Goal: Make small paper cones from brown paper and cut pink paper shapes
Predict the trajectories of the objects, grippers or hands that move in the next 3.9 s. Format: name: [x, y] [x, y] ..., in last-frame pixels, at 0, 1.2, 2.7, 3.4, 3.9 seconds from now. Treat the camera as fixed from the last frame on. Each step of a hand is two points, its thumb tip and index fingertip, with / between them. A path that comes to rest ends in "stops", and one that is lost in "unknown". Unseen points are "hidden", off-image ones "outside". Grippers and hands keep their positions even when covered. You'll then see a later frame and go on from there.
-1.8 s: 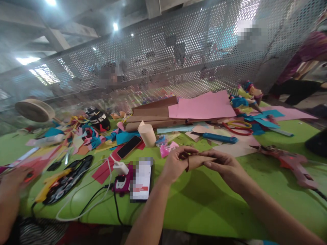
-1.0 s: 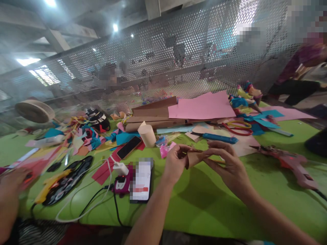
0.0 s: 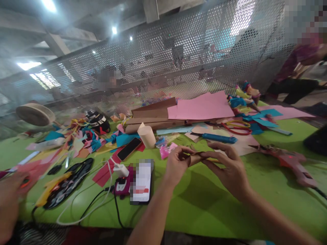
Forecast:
small brown paper cone: [195, 160] [196, 162] [198, 165] [197, 168] [196, 167]
left hand: [194, 158]/[193, 154] [190, 160]/[195, 157] [206, 162]/[203, 160] [211, 165]/[208, 162] [209, 166]/[210, 163]
right hand: [205, 158]/[201, 155] [201, 161]/[199, 158] [202, 165]/[204, 157] [201, 167]/[204, 159] [208, 163]/[206, 159]

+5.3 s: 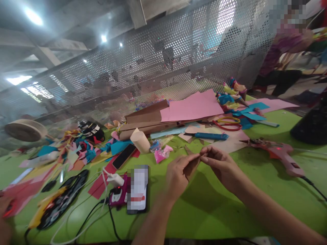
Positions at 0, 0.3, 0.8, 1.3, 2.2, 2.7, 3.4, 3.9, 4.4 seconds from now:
left hand: [198, 163]/[202, 155] [199, 164]/[202, 156] [200, 164]/[204, 157] [199, 164]/[202, 159] [194, 161]/[193, 160] [194, 163]/[192, 161] [198, 164]/[191, 162] [198, 164]/[191, 162] [199, 166]/[191, 165]
right hand: [201, 157]/[202, 154] [202, 157]/[203, 154] [202, 157]/[204, 155] [202, 158]/[203, 156] [201, 159]/[202, 159] [198, 162]/[199, 161] [197, 163]/[197, 163] [197, 166]/[195, 160] [196, 166]/[196, 164]

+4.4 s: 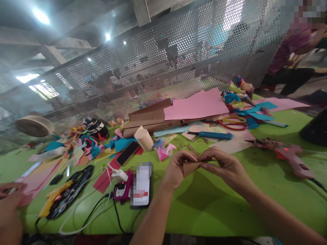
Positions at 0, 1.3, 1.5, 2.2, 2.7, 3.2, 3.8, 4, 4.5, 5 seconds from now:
small brown paper cone: [191, 167] [190, 163] [189, 163] [192, 173] [193, 172] [197, 175] [197, 167] [197, 167] [198, 158] [196, 155]
left hand: [203, 164]/[195, 163] [192, 160]/[188, 157] [188, 158]/[187, 159] [199, 167]/[201, 170] [202, 167]/[203, 162] [205, 167]/[205, 167] [201, 160]/[202, 159] [200, 161]/[202, 162] [187, 157]/[188, 151] [196, 155]/[195, 163]
right hand: [200, 163]/[200, 162] [202, 161]/[201, 159] [202, 161]/[202, 160] [204, 169]/[205, 163] unknown

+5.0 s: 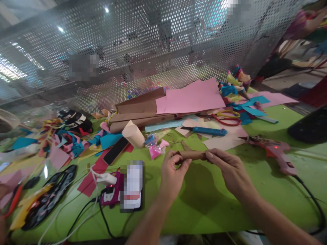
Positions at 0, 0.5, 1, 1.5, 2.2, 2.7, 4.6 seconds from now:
small brown paper cone: [191, 156] [189, 155] [191, 157] [190, 163] [190, 164] [189, 164] [180, 157]
pink hot glue gun: [275, 150] [275, 150] [275, 150] [275, 150] [275, 150] [275, 150] [272, 158]
left hand: [191, 157]/[189, 164] [187, 156]/[189, 159] [191, 157]/[192, 159] [196, 166]/[197, 157] [195, 164]/[198, 160] [193, 163]/[196, 160] [186, 156]/[189, 154]
right hand: [205, 153]/[203, 159] [205, 155]/[202, 152] [205, 155]/[201, 153] [199, 162]/[196, 158] [200, 160]/[197, 158] [198, 160]/[198, 159] [270, 169]/[262, 159]

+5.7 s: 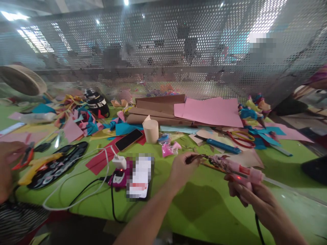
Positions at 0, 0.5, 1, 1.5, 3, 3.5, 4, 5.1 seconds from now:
small brown paper cone: [192, 159] [192, 159] [193, 159] [193, 160] [193, 157] [194, 157] [195, 158] [202, 165]
pink hot glue gun: [240, 171] [240, 172] [242, 173] [239, 174] [300, 170] hidden hidden [302, 176]
left hand: [201, 160]/[203, 159] [200, 161]/[204, 158] [199, 161]/[203, 158] [200, 161]/[204, 158] [200, 158]/[200, 155] [202, 158]/[202, 157] [203, 159]/[203, 157] [216, 167]/[211, 166]
right hand: [231, 181]/[225, 180] [231, 182]/[226, 183] [232, 182]/[228, 183] [228, 183]/[225, 187] [289, 174]/[273, 179] unknown

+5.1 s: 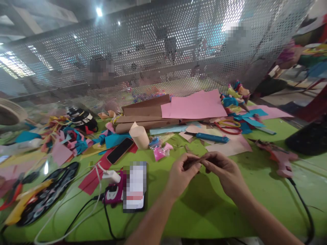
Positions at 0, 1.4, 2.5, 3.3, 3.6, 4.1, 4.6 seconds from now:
small brown paper cone: [192, 163] [197, 170] [195, 173] [193, 173] [192, 170] [195, 170] [195, 172]

